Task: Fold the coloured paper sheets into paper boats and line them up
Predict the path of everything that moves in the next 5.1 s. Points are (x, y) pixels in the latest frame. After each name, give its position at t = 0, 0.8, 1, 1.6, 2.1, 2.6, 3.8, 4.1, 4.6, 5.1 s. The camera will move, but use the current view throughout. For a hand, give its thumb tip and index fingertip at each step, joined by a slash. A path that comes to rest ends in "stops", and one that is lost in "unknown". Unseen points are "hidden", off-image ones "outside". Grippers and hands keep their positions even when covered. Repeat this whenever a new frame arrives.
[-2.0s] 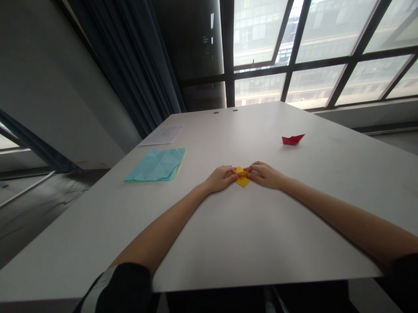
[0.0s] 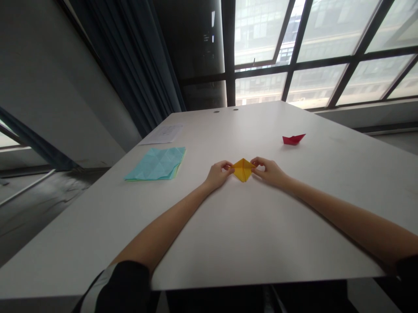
left hand: (235, 170)/(234, 168) (239, 176)/(237, 169) (238, 176)/(238, 169) (239, 176)/(241, 173) (239, 178)/(241, 178) (243, 177)/(237, 175) (243, 167)/(238, 169) (240, 167)/(236, 168) (237, 170)/(237, 163) (234, 174)/(242, 172)
right hand: (254, 169)/(250, 165) (253, 173)/(251, 174) (252, 175)/(247, 174) (253, 174)/(249, 171) (253, 176)/(248, 176) (249, 174)/(246, 172) (243, 174)/(246, 171) (243, 170)/(244, 168) (247, 169)/(244, 161) (253, 173)/(244, 170)

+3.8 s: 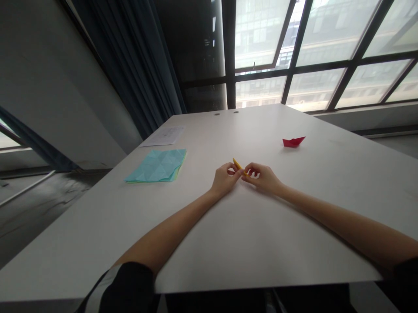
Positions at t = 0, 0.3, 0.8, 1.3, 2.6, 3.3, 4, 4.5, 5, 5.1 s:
yellow folded paper boat: (240, 169) (240, 174) (243, 173) (243, 176) (243, 176) (245, 176) (244, 177) (248, 165) (246, 167) (245, 167)
left hand: (243, 171)/(238, 172) (241, 170)/(237, 171) (238, 173)/(238, 166) (235, 177)/(242, 175) (242, 180)/(239, 173) (243, 169)/(242, 169) (243, 166)/(241, 168) (238, 163)/(237, 162) (244, 168)/(241, 165) (244, 168)/(241, 166)
right hand: (243, 177)/(246, 175) (243, 174)/(244, 171) (247, 173)/(245, 165) (253, 176)/(244, 173) (247, 178)/(245, 171) (250, 169)/(247, 167) (249, 171)/(248, 173) (253, 163)/(253, 165) (250, 167)/(249, 169) (250, 166)/(249, 168)

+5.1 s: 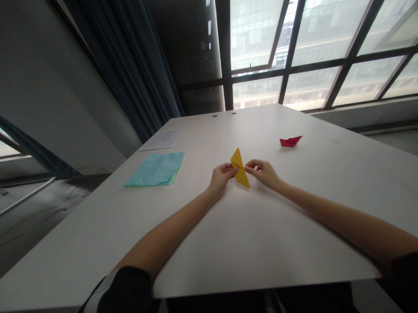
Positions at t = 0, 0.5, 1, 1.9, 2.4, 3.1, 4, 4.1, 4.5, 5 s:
yellow folded paper boat: (240, 169) (246, 174) (246, 180) (241, 174) (240, 183) (242, 183) (245, 181) (246, 181) (246, 180) (278, 151)
left hand: (238, 169)/(236, 167) (244, 174)/(242, 175) (245, 178)/(242, 181) (232, 169)/(231, 164) (233, 178)/(239, 177) (233, 179)/(240, 179) (245, 185)/(242, 176) (246, 185)/(242, 176) (246, 184)/(242, 175) (246, 189)/(237, 174)
right hand: (244, 167)/(245, 169) (243, 167)/(243, 167) (245, 165)/(245, 168) (246, 172)/(242, 172) (247, 179)/(241, 178) (245, 179)/(241, 177) (248, 185)/(245, 181) (247, 184)/(244, 180) (247, 180)/(247, 181) (281, 150)/(281, 149)

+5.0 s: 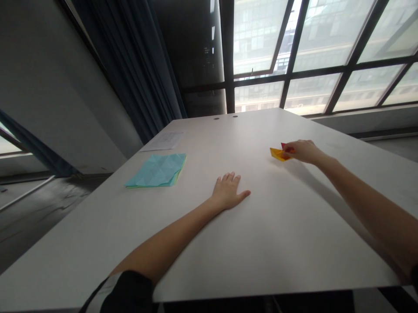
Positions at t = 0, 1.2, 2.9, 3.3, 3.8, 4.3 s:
yellow folded paper boat: (281, 155) (296, 155) (299, 154) stops
light blue paper sheet: (157, 170) (157, 170) hidden (194, 153) (226, 174) (242, 176)
right hand: (284, 153)/(285, 153) (289, 144)/(287, 142) unknown

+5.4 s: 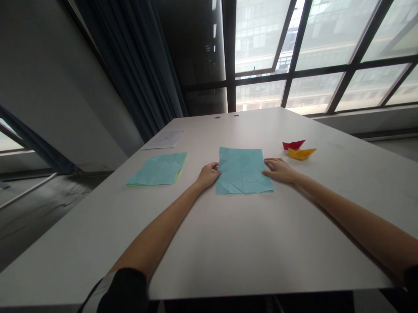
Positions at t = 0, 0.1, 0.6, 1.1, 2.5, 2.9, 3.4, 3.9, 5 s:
light blue paper sheet: (243, 171) (243, 171) (245, 173) (246, 180) (251, 187) (255, 189) (248, 170) (243, 170) (245, 183)
left hand: (220, 173)/(222, 166) (220, 173)/(223, 169) (218, 171)/(221, 170) (217, 171)/(223, 170) (241, 195)/(236, 173) (239, 195)/(236, 167) (236, 165)/(228, 159) (232, 168)/(235, 165) (244, 188)/(239, 172)
right hand: (263, 172)/(261, 163) (263, 172)/(262, 164) (265, 167)/(262, 166) (270, 167)/(259, 171) (250, 175)/(246, 174) (252, 181)/(246, 172) (253, 165)/(253, 164) (254, 168)/(252, 164) (250, 184)/(242, 174)

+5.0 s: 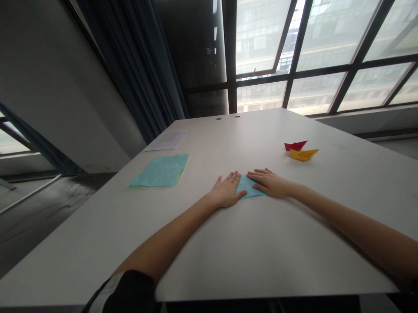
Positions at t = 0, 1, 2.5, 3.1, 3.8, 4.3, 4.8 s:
light blue paper sheet: (248, 186) (249, 181) (251, 180) (248, 179) (245, 181) (247, 176) (248, 177)
right hand: (254, 187)/(245, 176) (258, 172)/(256, 174) (255, 171)/(252, 159) (266, 173)/(263, 162) (267, 178)/(262, 162) (270, 171)/(269, 170) (273, 169)/(269, 169)

